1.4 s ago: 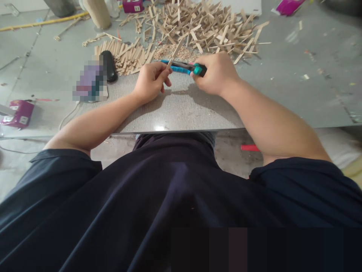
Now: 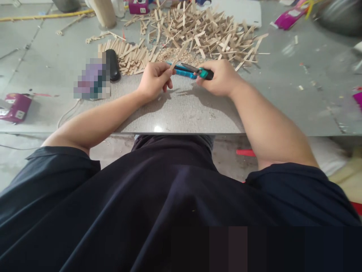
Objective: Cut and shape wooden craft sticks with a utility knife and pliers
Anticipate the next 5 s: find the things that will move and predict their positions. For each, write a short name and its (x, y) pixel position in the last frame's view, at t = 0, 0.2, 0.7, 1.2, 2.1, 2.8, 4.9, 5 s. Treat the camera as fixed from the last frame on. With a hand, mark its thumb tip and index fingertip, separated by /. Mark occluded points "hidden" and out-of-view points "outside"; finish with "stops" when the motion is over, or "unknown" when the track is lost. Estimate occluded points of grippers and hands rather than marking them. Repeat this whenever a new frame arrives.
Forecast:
wooden craft stick: (174, 65) (175, 66) (175, 64) (178, 68) (180, 81) (182, 82) (182, 74) (182, 74)
teal-handled needle-nose pliers: (200, 72) (197, 73) (196, 74) (195, 78) (197, 85) (199, 85) hidden hidden
left hand: (174, 70)/(173, 78) (176, 67)/(172, 78) (172, 68)/(173, 68) (172, 75)/(175, 71) (171, 83)/(175, 79) (177, 80)/(174, 84) (175, 72)/(173, 80) (174, 71)/(172, 80)
right hand: (189, 83)/(193, 79) (189, 84)/(191, 78) (187, 84)/(190, 81) (185, 91)/(189, 87) (188, 98)/(198, 93) (185, 97)/(201, 93) unknown

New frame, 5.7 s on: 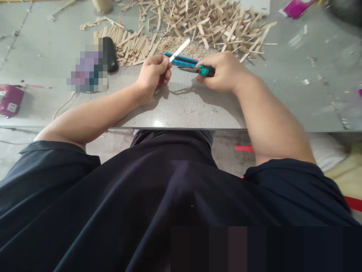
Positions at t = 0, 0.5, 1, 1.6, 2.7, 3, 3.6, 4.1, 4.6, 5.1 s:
wooden craft stick: (177, 52) (176, 47) (182, 58) (180, 59) (183, 58) (182, 57) (183, 58) (185, 58) (186, 63) (186, 64)
left hand: (171, 54)/(168, 69) (170, 52)/(166, 63) (172, 60)/(171, 67) (175, 58)/(173, 69) (177, 64)/(175, 73) (177, 61)/(175, 73) (178, 63)/(174, 73) (178, 64)/(174, 73) (178, 62)/(175, 71) (176, 74)/(175, 78)
right hand: (189, 83)/(198, 80) (188, 85)/(194, 80) (190, 81)/(197, 78) (193, 78)/(194, 72) (192, 78)/(193, 72) (191, 80)/(192, 75) (192, 80)/(194, 76) (192, 80)/(196, 75) unknown

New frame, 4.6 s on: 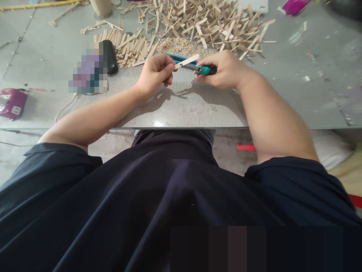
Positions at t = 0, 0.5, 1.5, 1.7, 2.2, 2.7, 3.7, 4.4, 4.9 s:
wooden craft stick: (184, 63) (184, 64) (183, 62) (183, 62) (182, 59) (181, 60) (182, 57) (177, 54) (176, 54)
left hand: (176, 62)/(174, 71) (175, 74)/(174, 78) (174, 74)/(177, 79) (175, 75)/(178, 81) (174, 71)/(173, 76) (174, 69)/(173, 77) (182, 67)/(179, 77) (181, 68)/(174, 73) (178, 66)/(173, 74)

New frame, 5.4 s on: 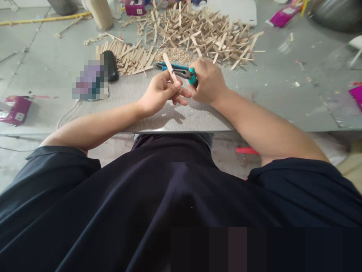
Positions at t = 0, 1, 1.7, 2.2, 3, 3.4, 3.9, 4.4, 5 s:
wooden craft stick: (171, 71) (182, 69) (181, 74) (180, 76) (179, 74) (177, 73) (178, 64) (180, 70) (180, 80)
teal-handled needle-nose pliers: (189, 76) (196, 78) (195, 81) (195, 83) (195, 81) (194, 81) (195, 72) (196, 77) (196, 83)
left hand: (185, 79)/(176, 84) (174, 68)/(173, 83) (177, 74)/(174, 86) (179, 75)/(171, 87) (174, 76)/(170, 86) (181, 75)/(171, 87) (173, 70)/(174, 82) (173, 72)/(173, 86) (177, 77)/(175, 91)
right hand: (183, 82)/(182, 77) (187, 93)/(193, 87) (189, 97)/(192, 90) (189, 100)/(194, 95) (193, 94)/(197, 90) (192, 93)/(194, 89) (192, 86)/(192, 81) (192, 90)/(194, 86) (191, 98)/(191, 92)

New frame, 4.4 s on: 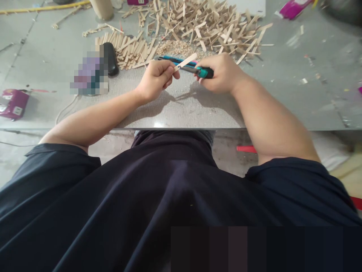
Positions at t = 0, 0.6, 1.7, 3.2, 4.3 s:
wooden craft stick: (183, 63) (183, 75) (185, 73) (189, 68) (192, 72)
teal-handled needle-nose pliers: (200, 72) (199, 78) (200, 79) (213, 61) (220, 60)
left hand: (176, 66)/(175, 80) (180, 71)/(177, 86) (186, 69)/(176, 86) (174, 72)/(174, 81) (183, 75)/(167, 82)
right hand: (195, 85)/(197, 81) (193, 93)/(194, 88) (190, 94)/(197, 88) (208, 64)/(211, 57) (211, 67)/(219, 49)

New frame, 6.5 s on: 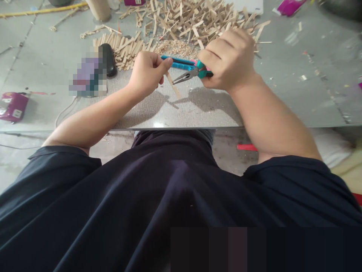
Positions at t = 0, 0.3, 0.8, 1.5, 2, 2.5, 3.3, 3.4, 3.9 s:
teal-handled needle-nose pliers: (196, 71) (194, 75) (193, 81) (194, 74) (192, 76) (193, 81) (204, 86) (203, 81) (195, 74)
left hand: (180, 63)/(163, 77) (177, 69)/(162, 79) (178, 72)/(165, 77) (177, 64)/(162, 76) (181, 56)/(161, 79) (183, 66)/(169, 79) (189, 69)/(167, 77) (187, 63)/(166, 75) (182, 51)/(162, 72)
right hand: (197, 70)/(191, 66) (197, 73)/(190, 68) (190, 93)/(187, 92) (195, 81)/(189, 75) (187, 87)/(179, 69) (191, 91)/(190, 88) (198, 102)/(203, 103) (196, 99)/(200, 97) (188, 85)/(185, 78)

